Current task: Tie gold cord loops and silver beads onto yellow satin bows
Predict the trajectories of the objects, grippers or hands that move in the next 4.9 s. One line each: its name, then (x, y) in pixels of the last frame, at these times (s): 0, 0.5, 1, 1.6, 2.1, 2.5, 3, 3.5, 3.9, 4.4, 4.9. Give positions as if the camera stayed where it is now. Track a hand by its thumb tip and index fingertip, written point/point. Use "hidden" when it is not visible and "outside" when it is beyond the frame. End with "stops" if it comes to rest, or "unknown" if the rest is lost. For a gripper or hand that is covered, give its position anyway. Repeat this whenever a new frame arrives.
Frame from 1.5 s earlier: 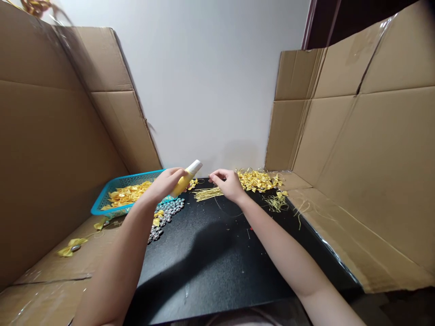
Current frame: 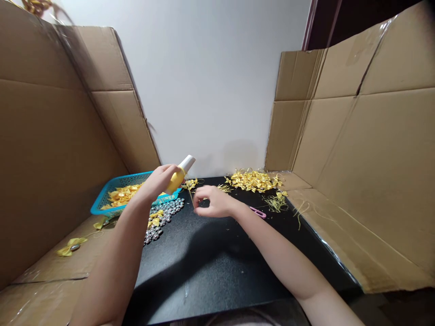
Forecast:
cone spool of gold cord: (179, 176) (178, 173) (186, 179) (191, 187) (184, 178) (188, 183) (192, 214) (192, 222) (192, 225) (188, 229) (192, 232)
left hand: (182, 170)/(184, 177) (179, 169)/(182, 175) (190, 174)/(189, 181) (197, 178)/(190, 188) (197, 175)/(189, 182) (195, 179)/(196, 182) (199, 211)/(198, 207) (200, 219)/(197, 213) (213, 197)/(212, 184) (203, 203)/(204, 211) (193, 223)/(195, 226)
right hand: (197, 211)/(200, 212) (221, 210)/(223, 209) (193, 191)/(197, 187) (189, 215)/(199, 211) (201, 200)/(202, 195) (206, 186)/(209, 180) (233, 201)/(230, 201) (248, 180)/(250, 183) (236, 169)/(237, 168) (249, 182)/(247, 183) (269, 198)/(272, 206)

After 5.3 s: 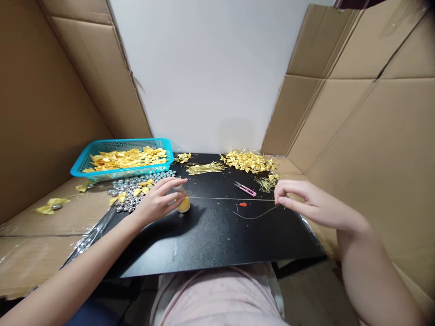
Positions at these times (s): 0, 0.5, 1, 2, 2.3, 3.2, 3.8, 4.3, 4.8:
left hand: (182, 198)/(184, 200) (185, 200)/(187, 180) (185, 197)/(181, 184) (180, 197)/(176, 188) (183, 199)/(179, 189) (187, 206)/(187, 196) (187, 205)/(189, 196) (186, 207)/(192, 197) (194, 210)/(195, 203)
right hand: (278, 198)/(281, 208) (289, 216)/(291, 225) (186, 208)/(192, 208) (211, 188)/(205, 197) (206, 188)/(201, 190) (200, 202)/(207, 196) (181, 181)/(196, 178) (165, 196)/(174, 192) (165, 192)/(167, 188)

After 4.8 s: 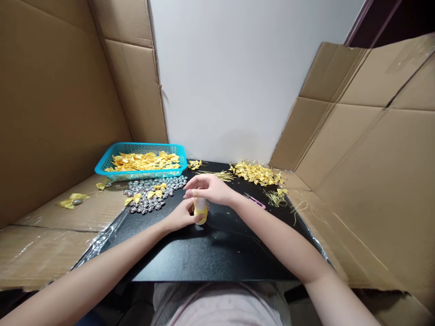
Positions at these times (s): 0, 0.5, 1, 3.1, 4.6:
cone spool of gold cord: (200, 210) (199, 207) (198, 200) (184, 195) (184, 193)
left hand: (206, 217)/(206, 210) (206, 211)/(204, 205) (197, 207)/(199, 200) (193, 193)/(189, 191) (201, 201)/(202, 201)
right hand: (184, 196)/(185, 192) (208, 174)/(208, 175) (219, 197)/(223, 191) (244, 180)/(248, 190) (239, 186)/(242, 187)

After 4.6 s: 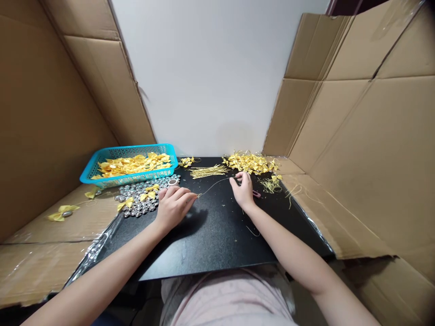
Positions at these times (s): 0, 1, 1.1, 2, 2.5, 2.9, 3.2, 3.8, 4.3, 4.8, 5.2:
cone spool of gold cord: (175, 192) (174, 193) (178, 195) (187, 193) stops
left hand: (194, 197)/(195, 197) (185, 193)/(186, 194) (184, 193)/(185, 194) (187, 200)/(183, 205) (186, 209)/(181, 215) (187, 220)/(193, 216) (199, 216)/(198, 218) (193, 213)/(191, 216) (187, 213)/(183, 218) (186, 212)/(182, 218) (192, 217)/(190, 221)
right hand: (230, 178)/(235, 178) (199, 213)/(200, 212) (202, 209)/(204, 208) (209, 208)/(209, 207) (206, 209)/(203, 206) (203, 212)/(200, 206) (201, 214)/(199, 208) (207, 206)/(207, 201) (219, 186)/(222, 184) (218, 190)/(219, 189) (192, 202)/(193, 201)

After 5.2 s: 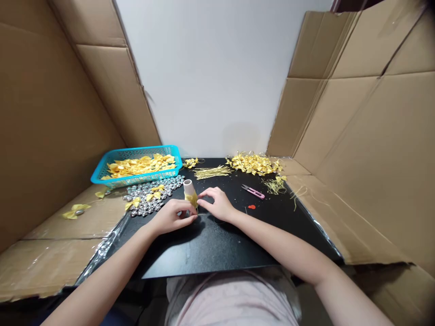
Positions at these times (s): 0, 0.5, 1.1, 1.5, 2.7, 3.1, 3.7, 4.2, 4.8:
left hand: (197, 216)/(194, 220) (196, 213)/(195, 217) (194, 197)/(194, 203) (194, 195)/(193, 199) (196, 204)/(193, 207) (187, 197)/(188, 197) (189, 197)/(195, 195) (189, 196)/(190, 198) (190, 196)/(190, 199)
right hand: (197, 201)/(197, 200) (196, 197)/(197, 200) (195, 197)/(197, 200) (194, 195)/(197, 197) (196, 187)/(200, 190) (193, 193)/(201, 191) (196, 193)/(202, 191) (206, 181)/(211, 180) (193, 195)/(197, 190)

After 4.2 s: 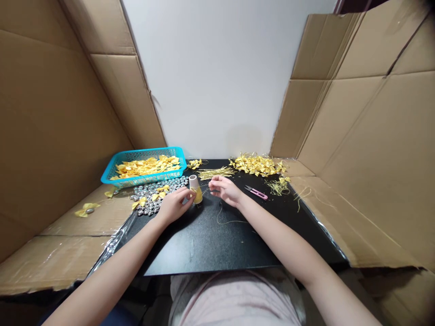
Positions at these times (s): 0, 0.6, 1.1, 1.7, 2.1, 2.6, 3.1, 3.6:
left hand: (193, 197)/(193, 199) (193, 197)/(193, 200) (192, 198)/(192, 199) (188, 195)/(186, 197) (190, 199)/(179, 200) (180, 183)/(173, 196) (163, 180)/(158, 187) (162, 174)/(151, 189)
right hand: (209, 182)/(214, 181) (196, 196)/(200, 191) (221, 171)/(221, 171) (221, 173)/(222, 175) stops

